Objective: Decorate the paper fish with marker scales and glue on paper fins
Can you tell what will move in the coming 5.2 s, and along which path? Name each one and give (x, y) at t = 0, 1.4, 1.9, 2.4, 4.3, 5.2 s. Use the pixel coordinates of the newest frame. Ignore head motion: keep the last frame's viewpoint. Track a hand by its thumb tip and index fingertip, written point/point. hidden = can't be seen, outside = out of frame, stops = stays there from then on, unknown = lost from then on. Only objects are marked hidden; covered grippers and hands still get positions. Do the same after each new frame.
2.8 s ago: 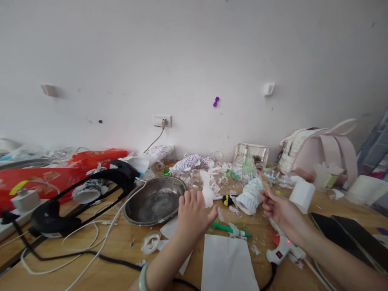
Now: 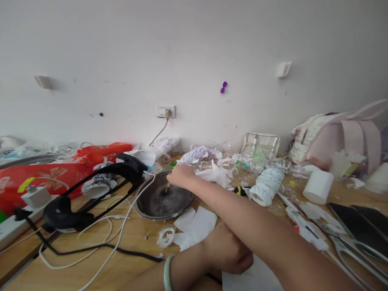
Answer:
wooden-handled paintbrush: (169, 184) (172, 185) (177, 179) (183, 190) (216, 169) (282, 242)
left hand: (257, 252)/(273, 233) (252, 255)/(253, 250) (254, 258)/(251, 250) (254, 260)/(251, 253) (235, 263)/(239, 249) (224, 259)/(224, 236)
right hand: (166, 178)/(173, 178) (170, 176)/(176, 175) (166, 168)/(172, 165) (172, 175)/(178, 172) (232, 160)/(238, 171) (299, 227)/(321, 245)

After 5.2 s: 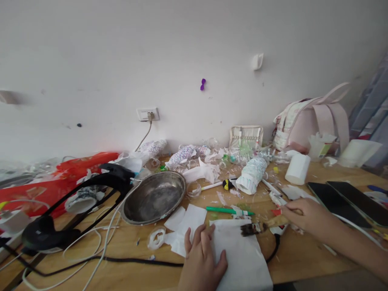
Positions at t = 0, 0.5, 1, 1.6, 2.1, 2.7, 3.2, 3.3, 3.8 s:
wooden-handled paintbrush: (265, 225) (203, 186) (174, 196) stops
white tissue sheet: (240, 254) (240, 254) (240, 254) (240, 254) (240, 254) (243, 257) (243, 258) (243, 259) (244, 263)
left hand: (215, 250)/(214, 228) (216, 249)/(215, 228) (216, 249)/(216, 229) (214, 249)/(216, 230) (213, 246)/(214, 230) (232, 263)/(237, 245) (235, 261)/(237, 243) (236, 261)/(237, 243) (235, 262)/(234, 242)
right hand: (278, 208)/(296, 221) (221, 174)/(230, 187) (207, 194)/(214, 201) (230, 202)/(232, 205) (245, 230)/(243, 237) (243, 223)/(238, 220) (246, 228)/(244, 231) (248, 232)/(246, 236) (249, 237)/(246, 244)

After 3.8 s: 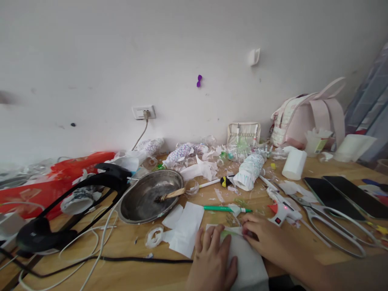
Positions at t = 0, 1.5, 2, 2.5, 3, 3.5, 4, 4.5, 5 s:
white tissue sheet: (241, 258) (241, 260) (236, 263) (235, 264) (240, 269) (234, 263) (231, 268) (231, 267) (236, 267)
small pale green strip: (227, 234) hidden hidden (229, 240) (234, 251) (235, 244) (232, 250) (234, 250) (236, 250)
left hand: (232, 257)/(231, 238) (233, 252)/(238, 240) (214, 240)/(224, 242) (217, 250)/(226, 245) (226, 254)/(226, 257) (227, 248)/(219, 257) (225, 248)/(218, 251) (222, 243)/(215, 247) (219, 244)/(217, 250)
right hand: (246, 232)/(243, 239) (241, 231)/(237, 231) (241, 239)/(238, 243) (244, 245)/(237, 243) (243, 245)/(242, 248) (241, 240)/(241, 247) (242, 248)/(247, 260) (242, 247)/(251, 258) (246, 240)/(254, 254)

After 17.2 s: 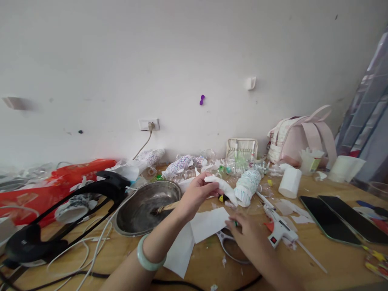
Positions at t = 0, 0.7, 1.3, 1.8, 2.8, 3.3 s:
white tissue sheet: (222, 187) (244, 204) (251, 226) (243, 214) (250, 208) (239, 195)
left hand: (222, 184)/(216, 183) (232, 200)/(233, 208) (235, 215)/(241, 221) (232, 197)/(225, 204) (238, 202)/(229, 205) (223, 194)/(222, 198)
right hand: (230, 220)/(228, 220) (255, 208)/(261, 226) (260, 218)/(269, 251) (256, 221)/(260, 243) (265, 213)/(266, 231) (254, 202)/(254, 203)

